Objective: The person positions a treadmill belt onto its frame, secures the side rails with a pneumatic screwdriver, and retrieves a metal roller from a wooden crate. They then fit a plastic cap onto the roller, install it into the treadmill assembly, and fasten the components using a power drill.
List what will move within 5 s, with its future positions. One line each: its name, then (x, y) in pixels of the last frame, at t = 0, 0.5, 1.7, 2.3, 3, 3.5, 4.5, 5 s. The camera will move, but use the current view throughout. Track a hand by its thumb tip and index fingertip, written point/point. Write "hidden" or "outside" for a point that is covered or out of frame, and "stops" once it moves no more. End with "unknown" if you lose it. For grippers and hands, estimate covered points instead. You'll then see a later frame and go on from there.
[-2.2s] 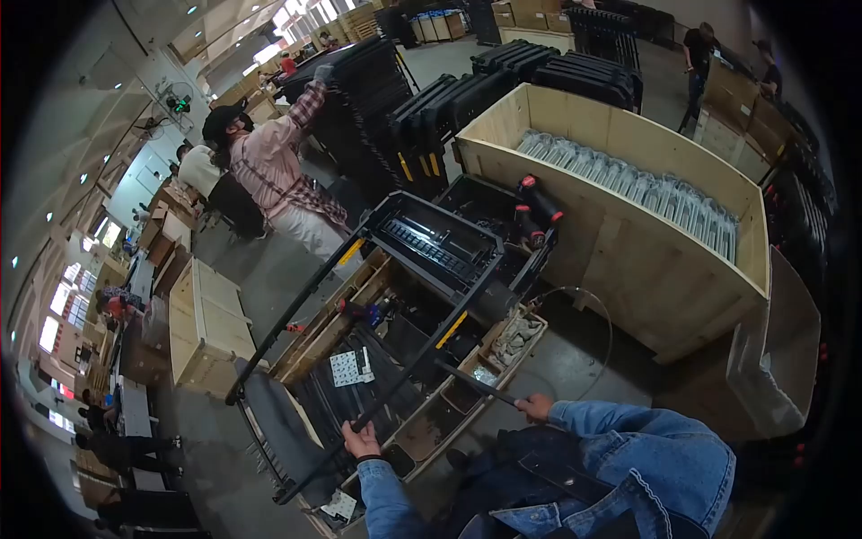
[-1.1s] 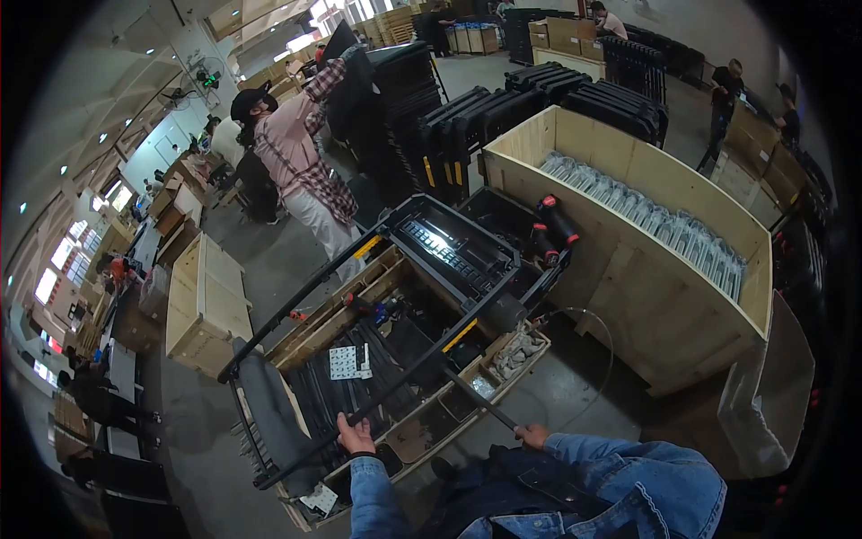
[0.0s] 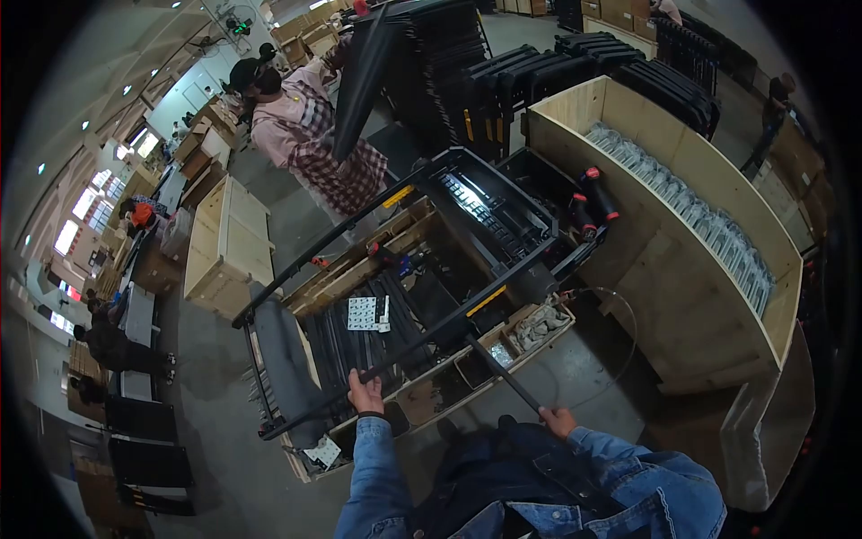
black treadmill belt with deck and side rails: (364, 81) (364, 81) (358, 281) (357, 302) (365, 279) (382, 291) (361, 307) (374, 307)
black metal bar: (509, 379) (511, 381) (363, 289) (378, 295) (380, 290) hidden hidden hidden
left hand: (351, 370)/(355, 370) (361, 379)/(366, 384) (378, 348)/(372, 337) (236, 318)/(253, 310) (254, 335)/(259, 336) (314, 380)/(322, 381) (272, 380)/(264, 364) (260, 424)/(257, 415)
right hand: (540, 409)/(541, 422) (553, 410)/(555, 426) (382, 299)/(380, 282) (394, 298)/(398, 300) (458, 206)/(453, 213) (489, 240)/(498, 251) (504, 231)/(490, 215) (522, 242)/(522, 237)

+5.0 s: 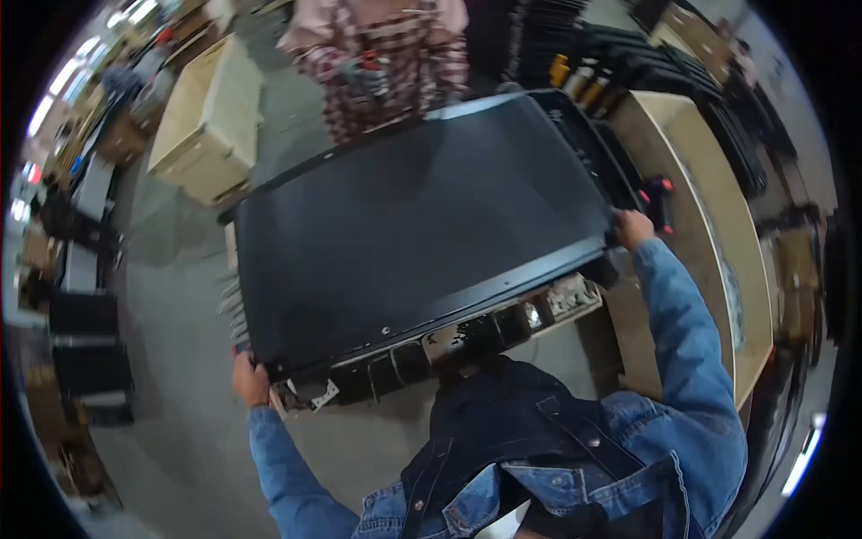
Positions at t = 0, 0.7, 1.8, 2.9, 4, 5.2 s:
orange pneumatic screwdriver: hidden (611, 272) (658, 321) (570, 318) (566, 251) (544, 271)
small silver wrench: (373, 383) (373, 383) (373, 383) (373, 383) (373, 383) (377, 365)
left hand: (255, 366)/(251, 353) (431, 427)/(435, 430) (389, 378)/(386, 380) (483, 368)/(494, 359) (502, 281)/(519, 287) (384, 371)/(377, 371)
right hand: (619, 229)/(618, 222) (615, 315)/(614, 315) (676, 304)/(666, 300) (571, 285)/(563, 271) (531, 253)/(535, 222) (525, 308)/(524, 289)

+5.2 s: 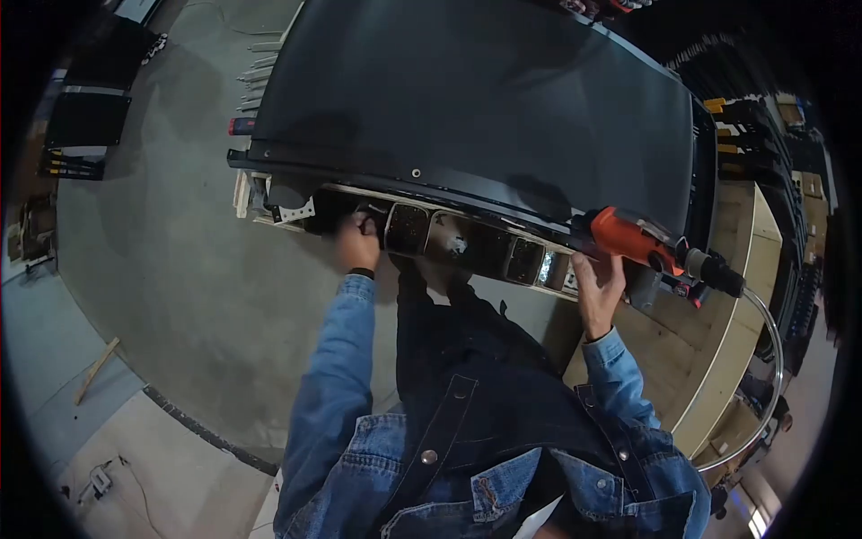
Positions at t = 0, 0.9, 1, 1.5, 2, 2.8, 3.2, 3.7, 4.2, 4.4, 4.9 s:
orange pneumatic screwdriver: (636, 241) (635, 238) (635, 238) (635, 238) (635, 238) (635, 238) (632, 239) (641, 218) (630, 205) (628, 206) (624, 222)
small silver wrench: (372, 210) (354, 297) (359, 295) (431, 309) hidden hidden (510, 296) (530, 259) stops
left hand: (375, 221)/(368, 217) (356, 264)/(364, 266) (359, 257)/(366, 257) (450, 255)/(449, 246) (519, 275)/(523, 261) (545, 278)/(546, 267) (539, 249)/(535, 255) (541, 218)/(552, 215) (541, 217)/(546, 213) (544, 220)/(548, 217) (541, 231)/(543, 236)
right hand: (573, 259)/(585, 240) (412, 239)/(409, 233) (406, 229)/(404, 225) (477, 244)/(465, 240) (545, 271)/(533, 260) (562, 279)/(554, 279) (599, 271)/(608, 248) (603, 246)/(617, 195) (611, 227)/(623, 201) (607, 227)/(620, 203) (597, 229)/(624, 181)

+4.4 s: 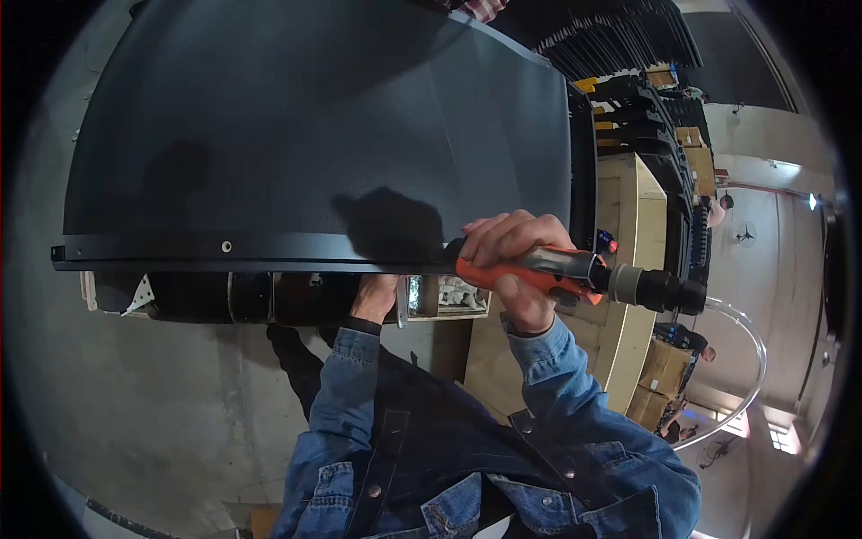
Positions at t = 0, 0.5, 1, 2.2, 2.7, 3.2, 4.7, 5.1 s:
orange pneumatic screwdriver: (528, 271) (522, 291) (533, 291) (540, 357) (530, 381) (573, 359) (661, 280) (660, 276)
small silver wrench: (403, 299) (401, 299) (292, 290) (213, 304) stops
left hand: (402, 254)/(406, 247) (400, 267)/(405, 271) (280, 283)/(272, 278) (325, 299)/(329, 295) (330, 296)/(335, 297) (389, 333)/(401, 326) (544, 293)/(552, 293) (561, 299)/(561, 306)
right hand: (491, 283)/(505, 247) (476, 291)/(507, 212) (487, 261)/(519, 216) (508, 352)/(521, 327) (504, 365)/(517, 335) (565, 329)/(565, 304) (608, 269)/(624, 252) (608, 266)/(621, 247)

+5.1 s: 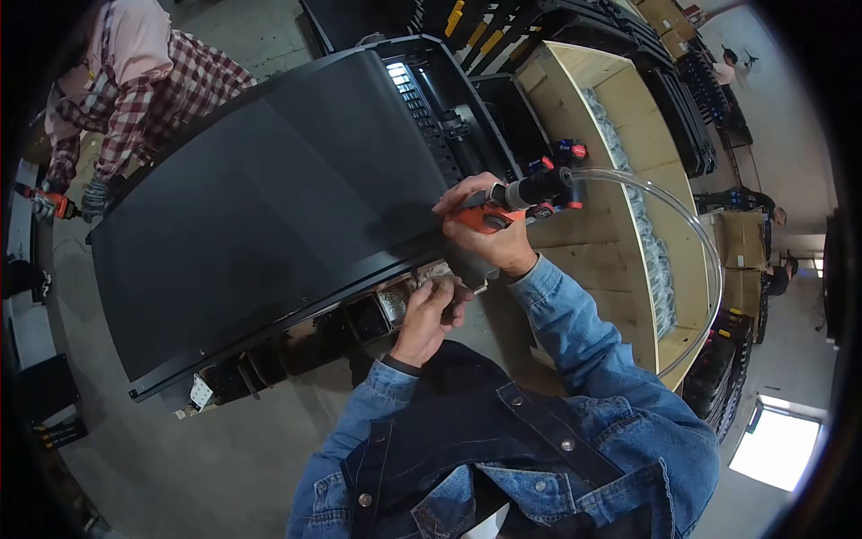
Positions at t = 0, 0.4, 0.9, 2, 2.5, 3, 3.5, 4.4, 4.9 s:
orange pneumatic screwdriver: (488, 212) (463, 221) (492, 249) (157, 377) (155, 385) (155, 380) (143, 383) (167, 362) (111, 391)
left hand: (447, 277)/(460, 281) (411, 298)/(427, 298) (369, 306)/(387, 301) (200, 356)/(211, 370) (234, 393)/(245, 385) (231, 401)/(238, 392) (220, 405)/(223, 391) (179, 428)/(179, 420) (150, 408)/(156, 404)
right hand: (449, 227)/(451, 197) (436, 233)/(437, 206) (488, 232)/(484, 210) (154, 384)/(142, 358) (155, 388)/(142, 375) (158, 390)/(143, 374) (152, 404)/(133, 381) (151, 353)/(152, 340) (104, 391)/(100, 371)

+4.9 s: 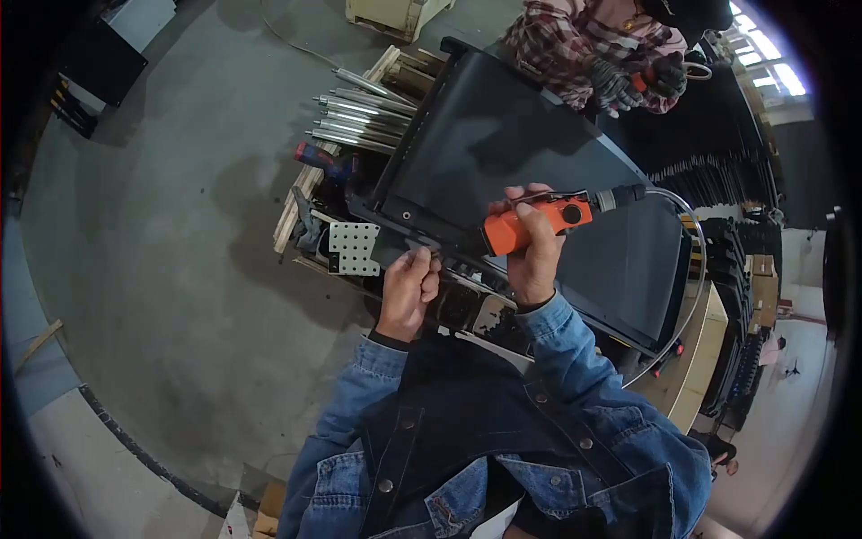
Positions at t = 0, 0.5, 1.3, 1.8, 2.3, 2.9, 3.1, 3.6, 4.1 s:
orange pneumatic screwdriver: (535, 222) (489, 206) (440, 189) (427, 196) (424, 194) (553, 213) (599, 302) (604, 403) hidden
left hand: (423, 248)/(433, 253) (404, 220)/(413, 235) (411, 226)/(420, 244) (442, 258)/(453, 272) (455, 241)/(457, 258) (452, 244)/(453, 262) (468, 286)/(468, 300) (496, 324)/(497, 317) (528, 355)/(520, 353)
right hand: (523, 208)/(531, 188) (462, 205)/(485, 168) (406, 197)/(416, 163) (395, 209)/(395, 180) (383, 199)/(394, 166) (559, 196)/(567, 175) (586, 299)/(600, 279) (596, 403)/(601, 398) (596, 372)/(595, 357)

